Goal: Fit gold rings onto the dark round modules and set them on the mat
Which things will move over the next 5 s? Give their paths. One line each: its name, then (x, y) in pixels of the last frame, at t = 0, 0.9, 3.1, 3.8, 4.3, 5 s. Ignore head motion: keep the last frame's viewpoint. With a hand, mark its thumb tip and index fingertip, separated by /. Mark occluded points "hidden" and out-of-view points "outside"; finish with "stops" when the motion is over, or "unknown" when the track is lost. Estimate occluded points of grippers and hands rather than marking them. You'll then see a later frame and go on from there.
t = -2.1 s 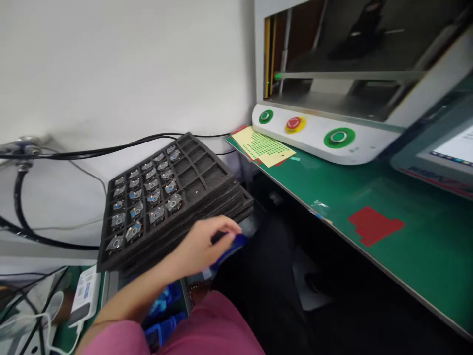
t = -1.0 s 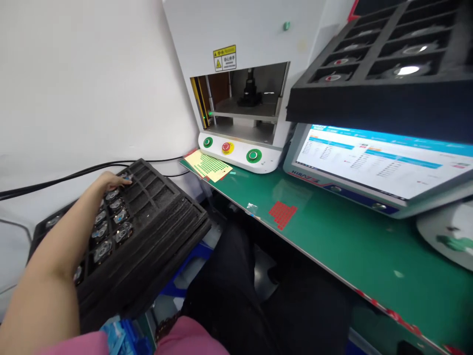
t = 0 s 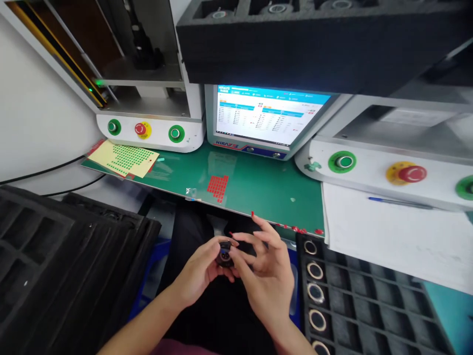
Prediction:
dark round watch module with gold ring: (225, 254) (2, 308) (192, 172) stops
dark round watch module with gold ring: hidden hidden (79, 279) (232, 244) (236, 229) (225, 259)
clear protective film: hidden (235, 221) (241, 210) stops
clear protective film: hidden hidden (82, 270) (272, 251) (261, 215) (263, 216)
small red sticker: hidden hidden hidden (277, 227) (274, 241) (269, 267)
small red sticker: (253, 214) hidden hidden (302, 205) (289, 215) (269, 231)
left hand: (230, 245)/(238, 246) (73, 253)/(66, 283) (88, 263)/(98, 258) (232, 231)/(240, 238) (234, 215)/(245, 224) (238, 261)/(250, 245)
right hand: (236, 254)/(256, 240) (234, 213)/(239, 202) (243, 258)/(255, 247) (273, 244)/(294, 227) (262, 206)/(265, 197) (268, 263)/(287, 248)

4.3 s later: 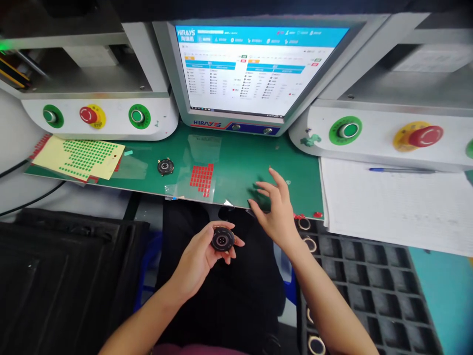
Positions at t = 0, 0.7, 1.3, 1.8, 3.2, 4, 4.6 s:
dark round watch module with gold ring: (222, 240) outside outside outside outside outside (251, 347)
small red sticker: (271, 258) (268, 303) (273, 328) (271, 338) (219, 353) (232, 318) (249, 318)
small red sticker: (288, 222) (264, 251) (250, 270) (235, 282) hidden (246, 265) (259, 263)
left hand: (218, 224)/(234, 229) (225, 306)/(240, 275) (229, 326)/(230, 268) (214, 313)/(235, 276) (199, 300)/(223, 321) (237, 277)/(242, 306) (253, 321)/(257, 307)
right hand: (252, 199)/(254, 188) (266, 296)/(290, 275) (271, 324)/(273, 277) (267, 337)/(258, 278) outside/(237, 291) (239, 321)/(282, 304) (249, 314)/(300, 287)

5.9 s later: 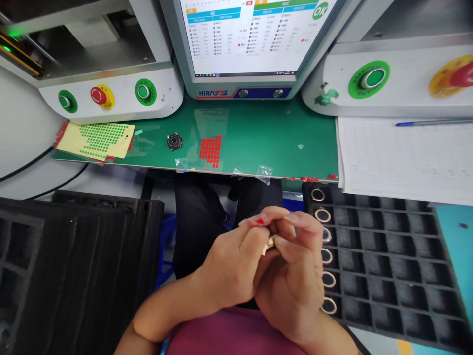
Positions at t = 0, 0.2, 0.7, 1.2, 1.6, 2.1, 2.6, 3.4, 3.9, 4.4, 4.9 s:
dark round watch module with gold ring: (174, 142) (174, 142) (174, 142) (174, 142) (174, 142) (171, 140) (227, 179) (250, 240) (252, 239) (253, 236) (248, 234)
dark round watch module with gold ring: (269, 244) (269, 244) (256, 267) (259, 255) (230, 134) (221, 140) stops
small red sticker: (260, 222) (257, 217) (275, 211) (272, 215) (301, 192) (299, 198) (282, 181) (257, 186) (257, 219) (258, 253) (248, 250)
left hand: (273, 248)/(280, 241) (273, 249)/(279, 247) (242, 237)/(267, 270) (248, 227)/(252, 246) (230, 141)/(229, 143) (184, 140)/(180, 128) (231, 185)/(212, 158) (261, 212)/(266, 235) (251, 201)/(258, 233) (249, 202)/(260, 234) (245, 205)/(251, 242)
right hand: (272, 234)/(287, 222) (274, 226)/(285, 212) (269, 281)/(336, 241) (276, 252)/(325, 228) (305, 190)/(333, 193) (302, 200)/(329, 202) (265, 212)/(302, 200) (261, 240)/(301, 203) (265, 254)/(286, 236) (257, 249)/(280, 229) (247, 254)/(261, 218)

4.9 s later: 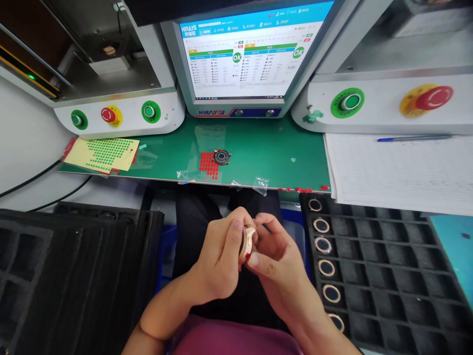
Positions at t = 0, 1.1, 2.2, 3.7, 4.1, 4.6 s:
dark round watch module with gold ring: (246, 243) (254, 241) (264, 251) (258, 258) (257, 225) (268, 202)
small red sticker: (247, 257) (251, 240) hidden hidden (254, 201) hidden
left hand: (243, 215)/(249, 250) (254, 240)/(264, 231) (267, 257)/(278, 256) (251, 219)/(267, 267) (243, 186)/(266, 214) (222, 162)/(223, 148)
right hand: (245, 261)/(258, 228) (249, 244)/(274, 230) (266, 236)/(270, 252) (253, 274)/(285, 237) (257, 227)/(282, 195) (265, 205)/(290, 177)

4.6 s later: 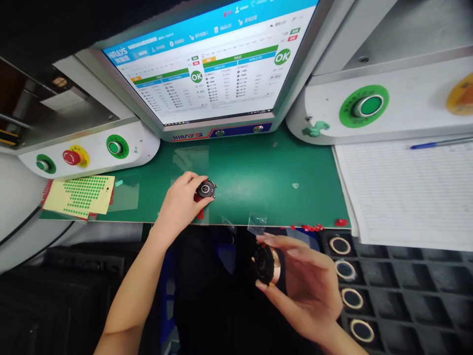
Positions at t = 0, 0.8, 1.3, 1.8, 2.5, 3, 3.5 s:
dark round watch module with gold ring: (267, 264) (279, 275) (321, 308) (266, 173) (251, 176) stops
dark round watch module with gold ring: (206, 188) (203, 182) (197, 181) (209, 172) (213, 179) stops
dark round watch module with gold ring: (59, 82) (59, 82) (59, 82) (59, 82) hidden hidden (151, 180)
left hand: (209, 197)/(208, 180) (206, 187)/(205, 178) (200, 193)/(203, 170) (219, 175)/(218, 169) unknown
right hand: (263, 278)/(291, 258) (279, 317)/(325, 306) outside (254, 179)/(257, 165) unknown

